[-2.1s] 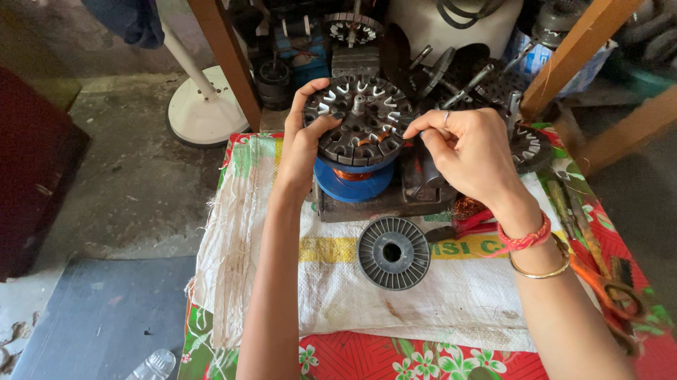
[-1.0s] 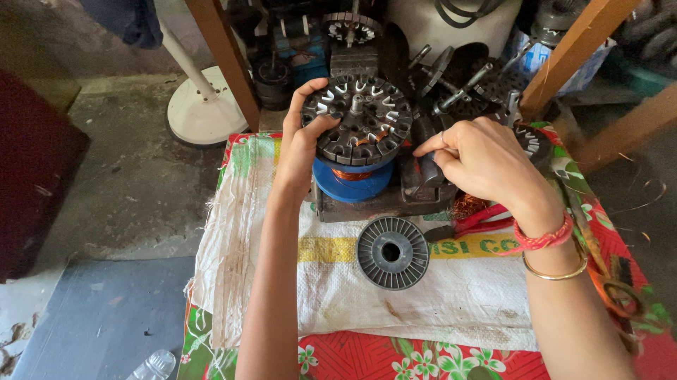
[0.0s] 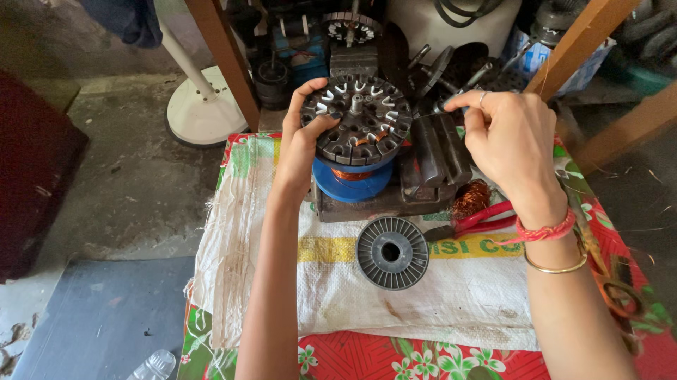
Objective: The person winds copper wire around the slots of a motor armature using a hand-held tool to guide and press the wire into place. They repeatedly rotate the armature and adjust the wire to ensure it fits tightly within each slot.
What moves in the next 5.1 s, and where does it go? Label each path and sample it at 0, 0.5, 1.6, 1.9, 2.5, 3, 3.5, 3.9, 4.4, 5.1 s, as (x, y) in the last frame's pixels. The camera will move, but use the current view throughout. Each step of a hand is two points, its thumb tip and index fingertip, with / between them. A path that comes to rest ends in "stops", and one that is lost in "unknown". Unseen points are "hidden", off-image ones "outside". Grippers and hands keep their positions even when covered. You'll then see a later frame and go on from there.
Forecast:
thin copper wire strand: (438, 111) (419, 119) (424, 110) (418, 117) (412, 130) (411, 138) (416, 126) (415, 127) (418, 121) (412, 115)
right hand: (473, 110)/(452, 104) (428, 126)/(420, 107) (433, 107)/(421, 112) (428, 116)/(415, 125) (419, 131)/(411, 140) (416, 145)/(414, 138) (428, 132)/(422, 117) (427, 135)/(421, 120) (428, 130)/(423, 112) (419, 120)/(415, 114)

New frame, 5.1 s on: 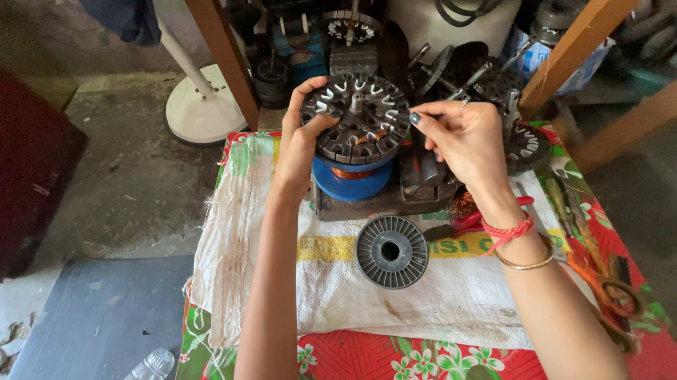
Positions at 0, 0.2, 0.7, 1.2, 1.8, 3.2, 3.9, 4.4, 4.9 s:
thin copper wire strand: (411, 114) (412, 114) (426, 99) (440, 94) (450, 95) (409, 143) (421, 125) (421, 118) (438, 106)
right hand: (419, 119)/(414, 113) (417, 117)/(413, 113) (433, 101)/(425, 102) (448, 88)/(438, 94) (461, 86)/(464, 84) (416, 148)/(413, 139) (432, 129)/(429, 126) (435, 120)/(432, 113) (456, 101)/(452, 98)

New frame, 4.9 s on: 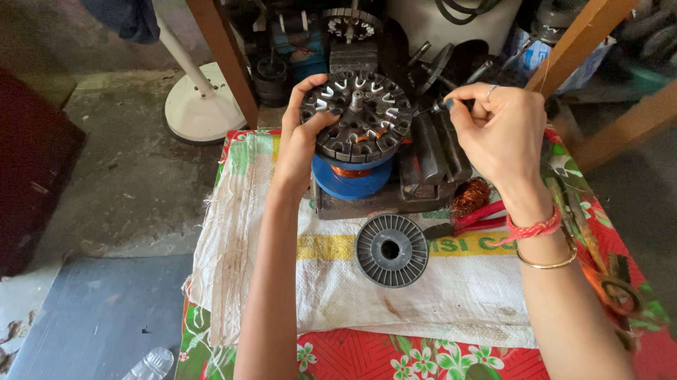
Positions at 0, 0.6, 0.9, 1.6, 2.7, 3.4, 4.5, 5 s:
thin copper wire strand: (438, 104) (425, 111) (410, 120) (406, 134) (420, 114) (432, 100) (402, 130) (409, 143)
right hand: (456, 100)/(452, 97) (439, 109)/(432, 80) (418, 125)/(402, 109) (413, 138)/(408, 130) (429, 119)/(427, 113) (447, 99)/(445, 94) (410, 132)/(403, 124) (417, 148)/(415, 137)

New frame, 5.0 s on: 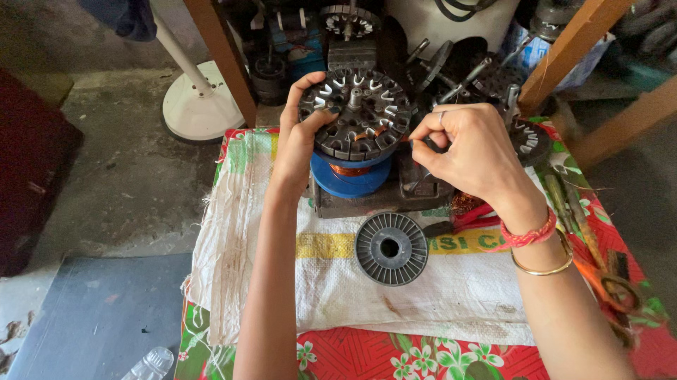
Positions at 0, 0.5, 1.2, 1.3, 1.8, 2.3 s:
thin copper wire strand: (408, 140) (405, 147) (428, 106) (431, 101) (440, 95) (416, 115)
right hand: (416, 145)/(415, 135) (416, 151)/(413, 140) (443, 106)/(441, 99) (447, 99)/(446, 93) (459, 91)/(456, 82) (433, 115)/(402, 68)

